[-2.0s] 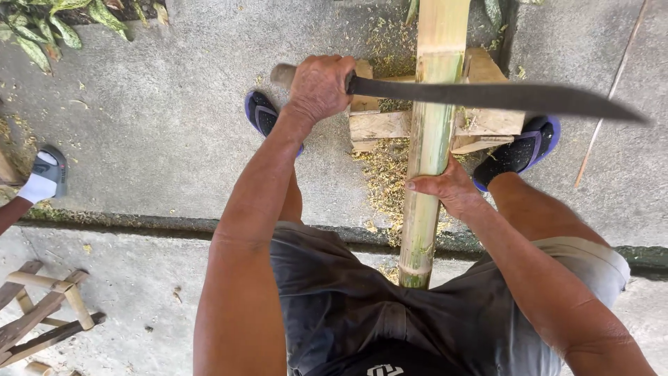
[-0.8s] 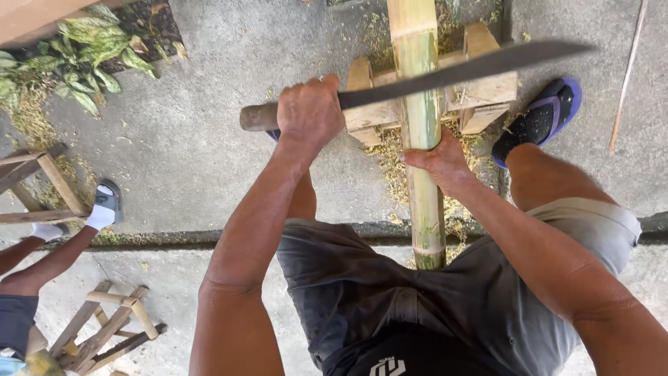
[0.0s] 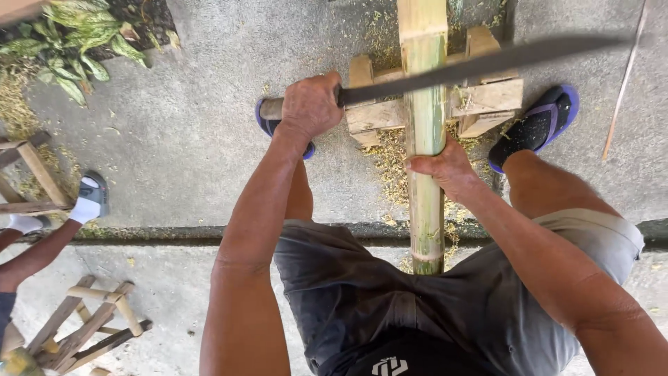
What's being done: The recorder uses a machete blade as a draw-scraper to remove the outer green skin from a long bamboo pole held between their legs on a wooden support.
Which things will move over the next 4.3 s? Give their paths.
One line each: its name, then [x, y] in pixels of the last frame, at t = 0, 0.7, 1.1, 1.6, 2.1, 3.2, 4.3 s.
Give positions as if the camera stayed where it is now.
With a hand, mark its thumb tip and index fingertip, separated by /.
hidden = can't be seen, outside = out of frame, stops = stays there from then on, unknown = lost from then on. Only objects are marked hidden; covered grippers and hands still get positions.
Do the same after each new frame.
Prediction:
machete with long dark blade: [444, 75] [466, 57] [443, 36] [405, 67] [360, 173] [374, 170] [439, 176]
left hand: [336, 96]/[331, 94] [344, 67]/[338, 62] [332, 70]/[324, 71] [350, 150]/[336, 140] [383, 250]/[370, 241] [391, 241]/[381, 231] [352, 193]/[347, 190]
right hand: [406, 166]/[418, 136] [410, 164]/[417, 136] [408, 164]/[419, 131] [421, 166]/[437, 131] [470, 208]/[472, 188] [440, 257]/[455, 223] [526, 156]/[509, 157]

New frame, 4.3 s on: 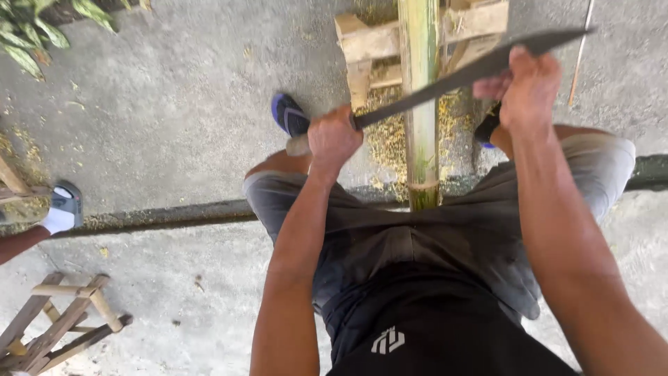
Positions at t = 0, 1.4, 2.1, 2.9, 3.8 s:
machete with long dark blade: [438, 89] [443, 78] [432, 82] [422, 95] [422, 41]
left hand: [353, 126]/[348, 122] [355, 112]/[348, 107] [351, 120]/[343, 123] [341, 121]/[335, 118] [335, 92]/[329, 90]
right hand: [518, 49]/[502, 54] [525, 33]/[510, 35] [506, 38]/[492, 41] [502, 56]/[493, 59] [504, 12]/[492, 13]

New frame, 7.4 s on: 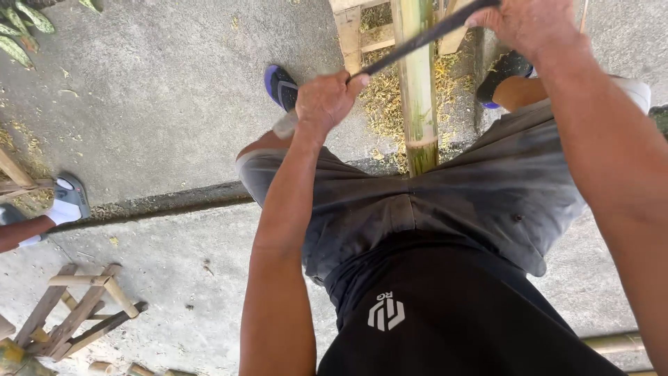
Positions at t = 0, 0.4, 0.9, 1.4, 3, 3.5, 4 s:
machete with long dark blade: [417, 42] [417, 53] [424, 59] [427, 78] outside outside [423, 23]
left hand: [368, 83]/[346, 95] [368, 88]/[344, 99] [375, 85]/[355, 100] [382, 98]/[357, 114] [382, 18]/[359, 39] [377, 22]/[355, 35] [383, 51]/[352, 64]
right hand: [463, 33]/[478, 21] [474, 53]/[492, 37] [485, 52]/[504, 33] [478, 62]/[500, 44] outside outside [482, 12]/outside

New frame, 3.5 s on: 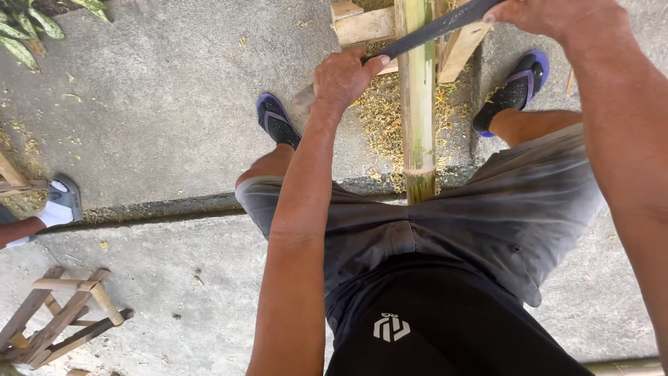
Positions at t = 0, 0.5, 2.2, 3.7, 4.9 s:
machete with long dark blade: [433, 30] [433, 62] [432, 86] [424, 95] [433, 128]
left hand: [387, 58]/[363, 66] [392, 88]/[360, 96] [389, 114]/[359, 119] [387, 131]/[362, 139] [389, 148]/[356, 149]
right hand: [490, 19]/[510, 6] [491, 55]/[516, 38] [479, 81]/[505, 61] unknown

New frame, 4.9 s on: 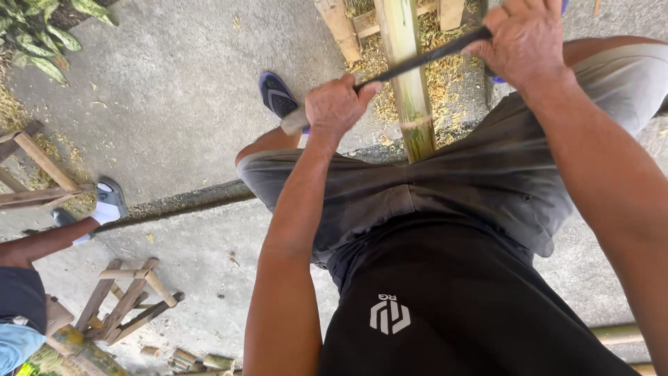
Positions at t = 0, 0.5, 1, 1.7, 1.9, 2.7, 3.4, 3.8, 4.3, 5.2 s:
machete with long dark blade: [426, 57] [413, 15] [407, 30] [414, 37] [416, 33] [427, 93] [428, 91] [430, 104] [428, 105] [417, 64]
left hand: [380, 86]/[350, 96] [373, 61]/[348, 81] [374, 66]/[349, 86] [376, 76]/[351, 95] [376, 68]/[348, 84] [383, 121]/[356, 130] [389, 120]/[361, 131] [389, 129]/[362, 139] [389, 125]/[362, 136] [384, 96]/[357, 113]

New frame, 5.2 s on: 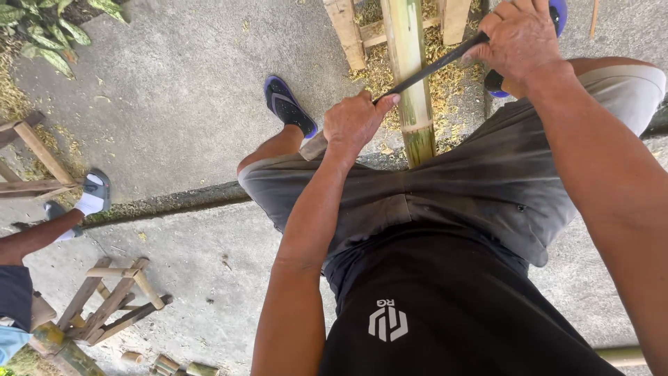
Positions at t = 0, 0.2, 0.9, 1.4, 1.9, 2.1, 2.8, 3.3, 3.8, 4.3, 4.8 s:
machete with long dark blade: [430, 69] [435, 99] [438, 90] [431, 60] [438, 100] [437, 93] [439, 98] [443, 115] [444, 93] [443, 95] [443, 111]
left hand: [398, 99]/[368, 115] [400, 121]/[371, 133] [392, 116]/[366, 128] [389, 87]/[360, 102] [395, 119]/[368, 130] [394, 123]/[368, 134] [393, 123]/[367, 133] [395, 124]/[370, 130] [396, 125]/[370, 132] [396, 128]/[371, 136] [396, 129]/[372, 139]
right hand: [464, 57]/[491, 37] [468, 85]/[491, 62] [468, 84]/[488, 62] [473, 51]/[497, 32] [474, 92]/[502, 75] [470, 92]/[496, 75] [472, 97]/[501, 85] [473, 99]/[494, 80] stops

